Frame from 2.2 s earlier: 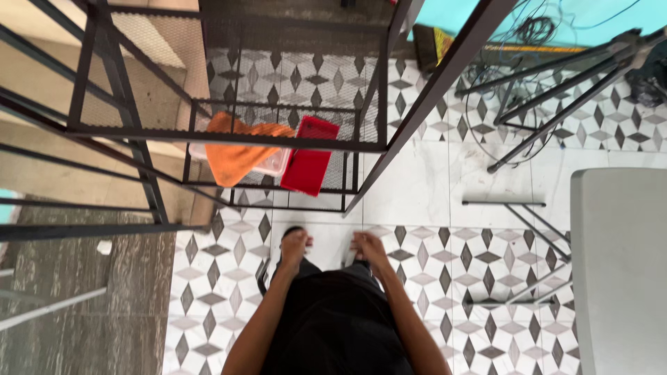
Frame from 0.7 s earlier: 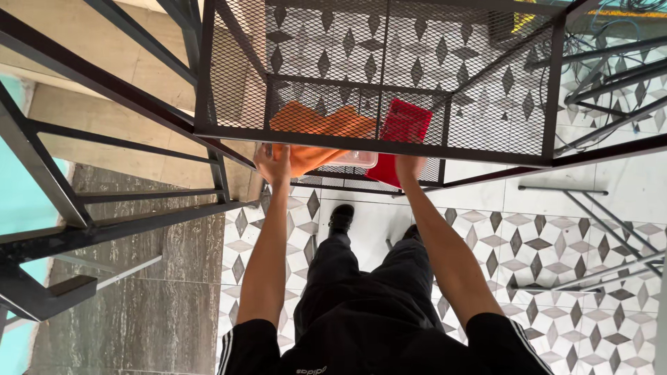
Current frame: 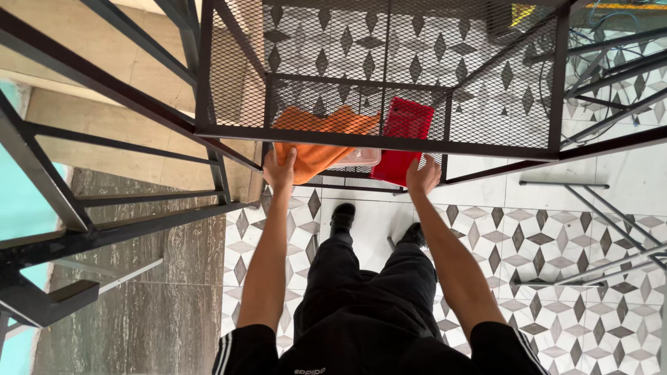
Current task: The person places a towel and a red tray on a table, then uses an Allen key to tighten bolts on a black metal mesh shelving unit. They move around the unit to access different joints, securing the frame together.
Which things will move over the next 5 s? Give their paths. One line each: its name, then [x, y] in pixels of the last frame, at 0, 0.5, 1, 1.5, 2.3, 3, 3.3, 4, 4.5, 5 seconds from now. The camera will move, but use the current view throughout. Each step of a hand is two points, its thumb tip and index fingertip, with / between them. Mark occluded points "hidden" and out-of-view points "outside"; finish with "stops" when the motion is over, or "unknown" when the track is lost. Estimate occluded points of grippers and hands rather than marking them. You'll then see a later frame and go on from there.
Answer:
orange towel: [316, 141] [328, 154] [385, 157] [400, 186] [361, 202] [364, 213] [365, 212] [371, 179] [384, 182] [360, 153]
red tray: [402, 143] [425, 161] stops
clear lidded plastic box: [333, 156] [333, 156] [318, 140] [325, 150] [343, 161] stops
left hand: [295, 151]/[282, 151] [325, 165]/[319, 164] [289, 139]/[263, 136] [296, 147]/[281, 136] [349, 215]/[336, 196] [353, 227]/[341, 195] [336, 217]/[317, 195] [341, 202]/[343, 191] [353, 212]/[354, 198] [333, 166]/[325, 146]
right hand: [416, 159]/[426, 154] [338, 177]/[337, 140] [404, 143]/[405, 140] [417, 171]/[402, 174] [388, 206]/[393, 198] [415, 204]/[390, 217] [411, 203]/[398, 194] [418, 195]/[407, 182] [415, 210]/[410, 168] [427, 140]/[411, 131]

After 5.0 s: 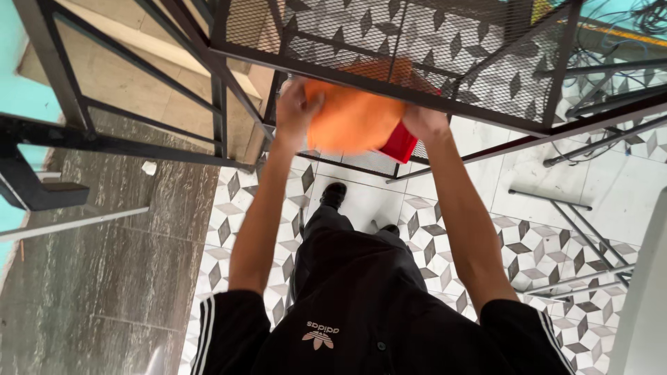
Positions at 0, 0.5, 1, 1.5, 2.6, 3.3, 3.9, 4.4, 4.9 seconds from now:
orange towel: [351, 112] [340, 104] [334, 116] [336, 102] [326, 99] [327, 104] [330, 110] [331, 135] [349, 179]
red tray: [404, 130] [404, 130] [404, 130] [404, 130] [398, 94] [399, 107] [400, 114] [413, 146] [449, 198]
clear lidded plastic box: [332, 101] [332, 101] [332, 101] [332, 101] [318, 100] [328, 101] [331, 109] [337, 130] [365, 181]
left hand: [322, 100]/[315, 80] [314, 136]/[309, 125] [310, 125]/[299, 115] [312, 108]/[309, 87] [295, 96]/[284, 84] [302, 104]/[291, 93] [307, 123]/[297, 114] [313, 159]/[300, 145] [334, 205]/[321, 188]
right hand: [412, 81]/[398, 73] [381, 130]/[380, 116] [362, 108]/[372, 96] [367, 108]/[373, 88] [365, 86]/[370, 89] [404, 148]/[407, 139] [412, 151]/[415, 138] [426, 179]/[431, 166] [467, 226]/[469, 213]

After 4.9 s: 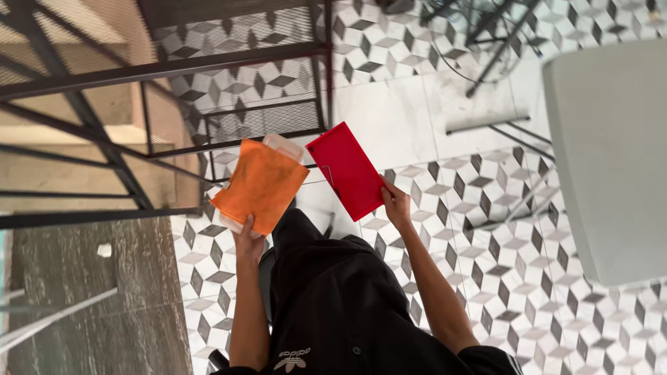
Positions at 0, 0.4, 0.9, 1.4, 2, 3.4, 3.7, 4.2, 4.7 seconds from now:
orange towel: [261, 186] [336, 176] [468, 157] [549, 123] [598, 112] [617, 107] [614, 103] [605, 103] [608, 101]
red tray: [347, 171] [427, 171] [516, 201] [564, 220] [582, 204] [578, 159] [576, 155] [578, 153] [588, 150]
clear lidded plastic box: [261, 184] [332, 174] [455, 158] [539, 126] [590, 114] [609, 108] [607, 105] stops
left hand: [252, 217]/[239, 205] [308, 203]/[298, 190] [416, 176]/[406, 160] [494, 140]/[479, 131] [549, 130]/[518, 123] [560, 121]/[539, 106] [558, 118]/[537, 104] stops
right hand: [384, 188]/[383, 176] [445, 206]/[450, 194] [500, 237]/[508, 233] [533, 250]/[540, 253] [544, 230]/[549, 234] [529, 181]/[544, 181] [530, 177]/[545, 177] [534, 175]/[547, 177] [542, 172]/[555, 175]

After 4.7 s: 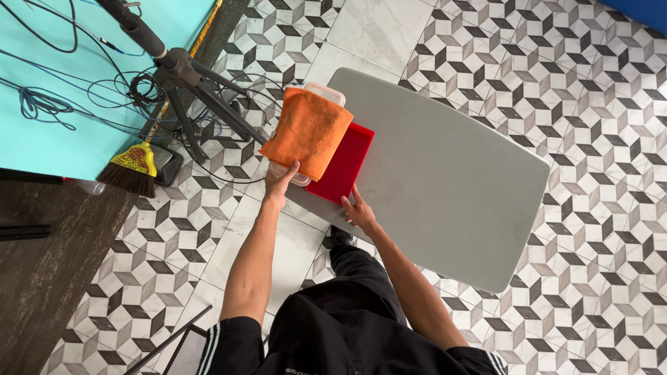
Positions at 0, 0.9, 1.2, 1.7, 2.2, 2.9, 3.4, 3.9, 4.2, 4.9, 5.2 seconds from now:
orange towel: [307, 132] [306, 131] [306, 131] [307, 132] [272, 174] stops
gray folding table: [424, 178] [424, 178] [424, 178] [424, 178] [424, 178] [429, 178] [426, 183] [423, 185] [416, 187] [391, 190] [385, 193]
left hand: [297, 164]/[282, 155] [293, 164]/[275, 154] [290, 165]/[270, 157] [282, 168]/[267, 162] [299, 192]/[294, 193] [305, 187]/[301, 190] [306, 192]/[303, 196] [316, 199]/[298, 198] [314, 216]/[293, 208] [304, 233]/[285, 228] [324, 277]/[320, 270]
right hand: [343, 198]/[355, 182] [336, 199]/[355, 181] [335, 199]/[354, 180] [341, 198]/[354, 182] [455, 228]/[471, 235] [474, 252]/[477, 277] [474, 256]/[478, 280] [476, 269]/[475, 294] [474, 276]/[462, 277] [455, 267]/[439, 273] [445, 262]/[430, 265]

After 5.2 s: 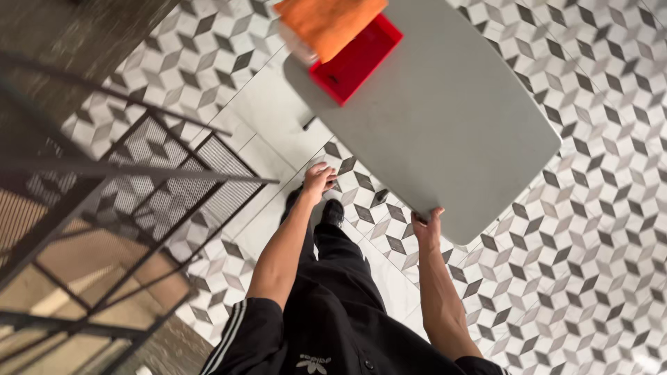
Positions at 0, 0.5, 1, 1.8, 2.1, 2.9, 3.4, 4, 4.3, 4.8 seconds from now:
orange towel: [328, 18] [328, 18] [328, 18] [328, 18] [328, 18] [328, 18] [328, 18] [328, 18] outside outside
gray folding table: [425, 112] [419, 126] [420, 57] stops
Allen key: hidden hidden hidden hidden hidden hidden [345, 50] [386, 47] [401, 59] [378, 86]
left hand: [330, 167]/[328, 161] [225, 224]/[225, 219] [207, 234]/[207, 229] [269, 182]/[273, 186] [284, 166]/[286, 166] [321, 82]/[312, 79] [320, 79]/[311, 80] [326, 54]/outside [321, 36]/[317, 3] outside
right hand: [447, 202]/[430, 202] [440, 211]/[426, 210] [382, 188]/[374, 186] [367, 111]/[375, 107] [360, 74]/[379, 73] [350, 45]/[346, 39] [359, 50]/[351, 41] [385, 59]/[378, 54] [383, 57]/[392, 57] [372, 79]/[376, 80]

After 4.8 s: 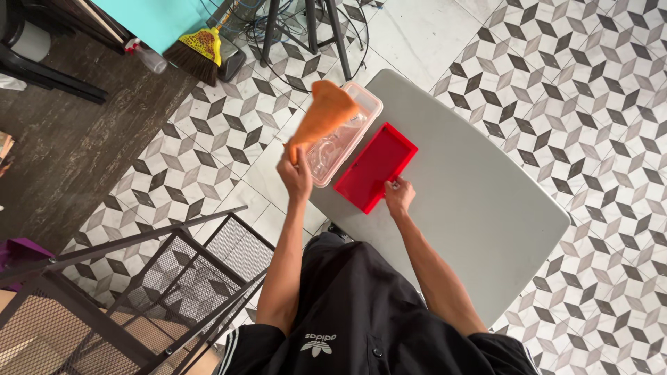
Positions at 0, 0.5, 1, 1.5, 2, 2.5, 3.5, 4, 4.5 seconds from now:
orange towel: [324, 115] [325, 116] [315, 121] [295, 151] [274, 149] [410, 27] [418, 85] [407, 88] [414, 83]
red tray: [376, 168] [400, 160] [375, 134] [364, 133] [377, 123] stops
Allen key: [395, 185] [419, 187] [396, 163] [384, 160] hidden hidden hidden [412, 122] [417, 132]
left hand: [299, 147]/[298, 140] [330, 130]/[322, 138] [308, 133]/[313, 133] [292, 166]/[298, 165] [262, 162]/[263, 151] [387, 48]/[395, 44] [393, 80]/[396, 68] [356, 92]/[377, 91] [347, 81]/[354, 72]
right hand: [388, 182]/[392, 178] [413, 181]/[414, 178] [387, 156]/[387, 150] [374, 153]/[378, 148] [395, 151]/[387, 157] [439, 126]/[456, 118] [445, 98]/[449, 87] [406, 142]/[408, 126] [423, 132]/[420, 124]

